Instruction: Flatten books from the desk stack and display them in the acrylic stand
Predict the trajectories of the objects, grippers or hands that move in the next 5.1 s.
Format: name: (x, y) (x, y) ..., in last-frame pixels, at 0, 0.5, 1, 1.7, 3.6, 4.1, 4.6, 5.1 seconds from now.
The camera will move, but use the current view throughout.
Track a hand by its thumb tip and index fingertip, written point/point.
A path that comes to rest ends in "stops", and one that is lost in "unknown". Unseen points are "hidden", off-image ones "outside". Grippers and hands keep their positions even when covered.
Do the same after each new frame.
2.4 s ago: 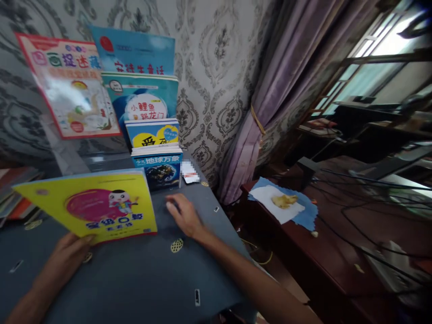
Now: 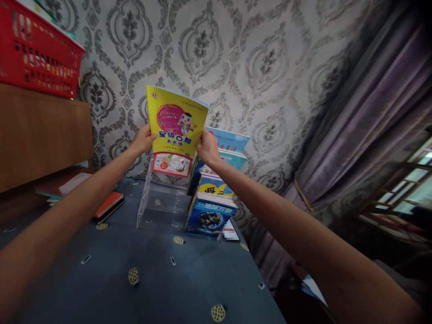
yellow math workbook: (175, 123) (179, 134) (177, 140) (177, 143) stops
right hand: (197, 139)/(192, 134) (197, 121)/(204, 105) (201, 123)/(198, 117) (199, 126)/(197, 123) (206, 128)/(203, 126) (207, 124)/(204, 126) (208, 122)/(203, 120) (177, 239)/(164, 244)

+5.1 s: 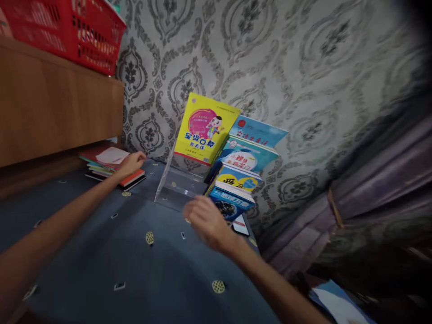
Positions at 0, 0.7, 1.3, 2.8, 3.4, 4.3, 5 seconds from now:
reddish-brown hidden-picture puzzle book: (109, 156) (112, 155) (110, 160) (136, 229) (185, 255) (187, 255) (182, 253)
left hand: (144, 160)/(146, 157) (121, 164)/(115, 161) (107, 177)/(115, 170) (121, 223)/(115, 210) (158, 225)/(164, 223) (153, 219)/(165, 214) (155, 220)/(164, 215)
right hand: (195, 214)/(183, 215) (173, 246)/(164, 249) (172, 247)/(162, 250) (175, 250)/(166, 248) (171, 254)/(168, 251) (145, 276)/(139, 265) (151, 250)/(155, 230)

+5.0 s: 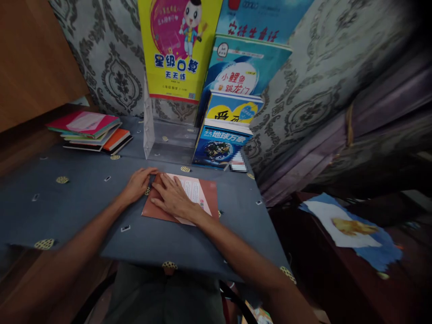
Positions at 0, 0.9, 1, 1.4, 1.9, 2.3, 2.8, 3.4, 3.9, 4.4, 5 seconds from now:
left hand: (148, 177)/(158, 171) (168, 179)/(169, 179) (178, 181)/(180, 182) (190, 186)/(195, 184) (188, 185)/(194, 184) (189, 185)/(193, 184) (188, 186)/(192, 184) (187, 186)/(193, 185) (188, 187)/(192, 187) (192, 229)/(193, 205) (190, 224)/(192, 212)
right hand: (151, 200)/(152, 185) (200, 196)/(196, 187) (201, 195)/(196, 187) (209, 190)/(204, 185) (215, 192)/(208, 187) (219, 208)/(212, 202) (220, 209)/(213, 203) (211, 220)/(205, 217) (210, 221)/(205, 220) (199, 185)/(194, 184) (203, 192)/(197, 188)

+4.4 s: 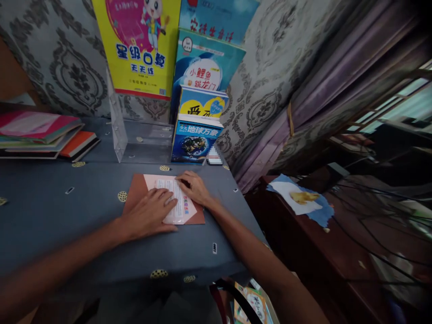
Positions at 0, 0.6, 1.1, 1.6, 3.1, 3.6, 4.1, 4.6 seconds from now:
reddish-brown hidden-picture puzzle book: (165, 198) (168, 199) (168, 209) (164, 218) (161, 209) (163, 209) (162, 208) (163, 204)
left hand: (178, 228)/(176, 203) (175, 223)/(176, 210) (162, 236)/(171, 222) (147, 212)/(147, 202) (159, 194)/(156, 184) (165, 251)/(164, 216) (164, 260)/(165, 225) (155, 240)/(165, 230)
right hand: (180, 182)/(175, 181) (184, 188)/(178, 185) (183, 191)/(181, 191) (146, 194)/(137, 189) (178, 248)/(166, 223) (182, 263)/(168, 234) (181, 259)/(168, 235) (186, 213)/(173, 206)

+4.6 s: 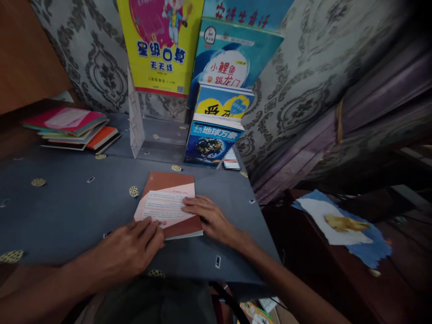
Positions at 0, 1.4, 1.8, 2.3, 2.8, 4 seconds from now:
reddish-brown hidden-picture puzzle book: (169, 205) (176, 150) (176, 150) (175, 149) (177, 148) (179, 153)
right hand: (191, 218)/(179, 209) (189, 169)/(186, 162) (192, 168)/(190, 164) (198, 151)/(193, 148) (200, 142)/(196, 141) (196, 165)/(193, 157)

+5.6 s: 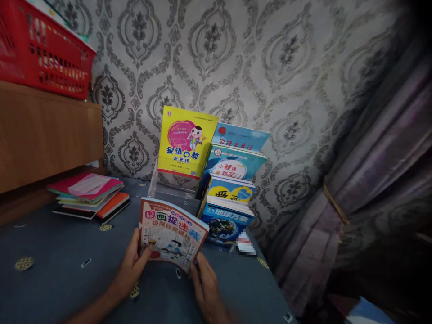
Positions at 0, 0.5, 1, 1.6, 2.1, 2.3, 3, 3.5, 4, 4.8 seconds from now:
reddish-brown hidden-picture puzzle book: (171, 234) (173, 233) (173, 233) (173, 233) (167, 231) (162, 229) (146, 204) (174, 151) (178, 165) (180, 129)
left hand: (151, 242)/(146, 224) (151, 242)/(146, 222) (151, 242)/(146, 224) (152, 241)/(150, 226) (151, 238)/(148, 228) (146, 237)/(142, 229) (133, 213)/(129, 203) (154, 163)/(149, 151) (157, 174)/(155, 163) (157, 145)/(155, 133)
right hand: (192, 265)/(186, 248) (192, 259)/(187, 244) (193, 259)/(187, 244) (195, 253)/(189, 240) (190, 254)/(181, 244) (186, 253)/(176, 247) (174, 224)/(167, 227) (200, 174)/(195, 168) (205, 187)/(200, 184) (209, 149)/(203, 146)

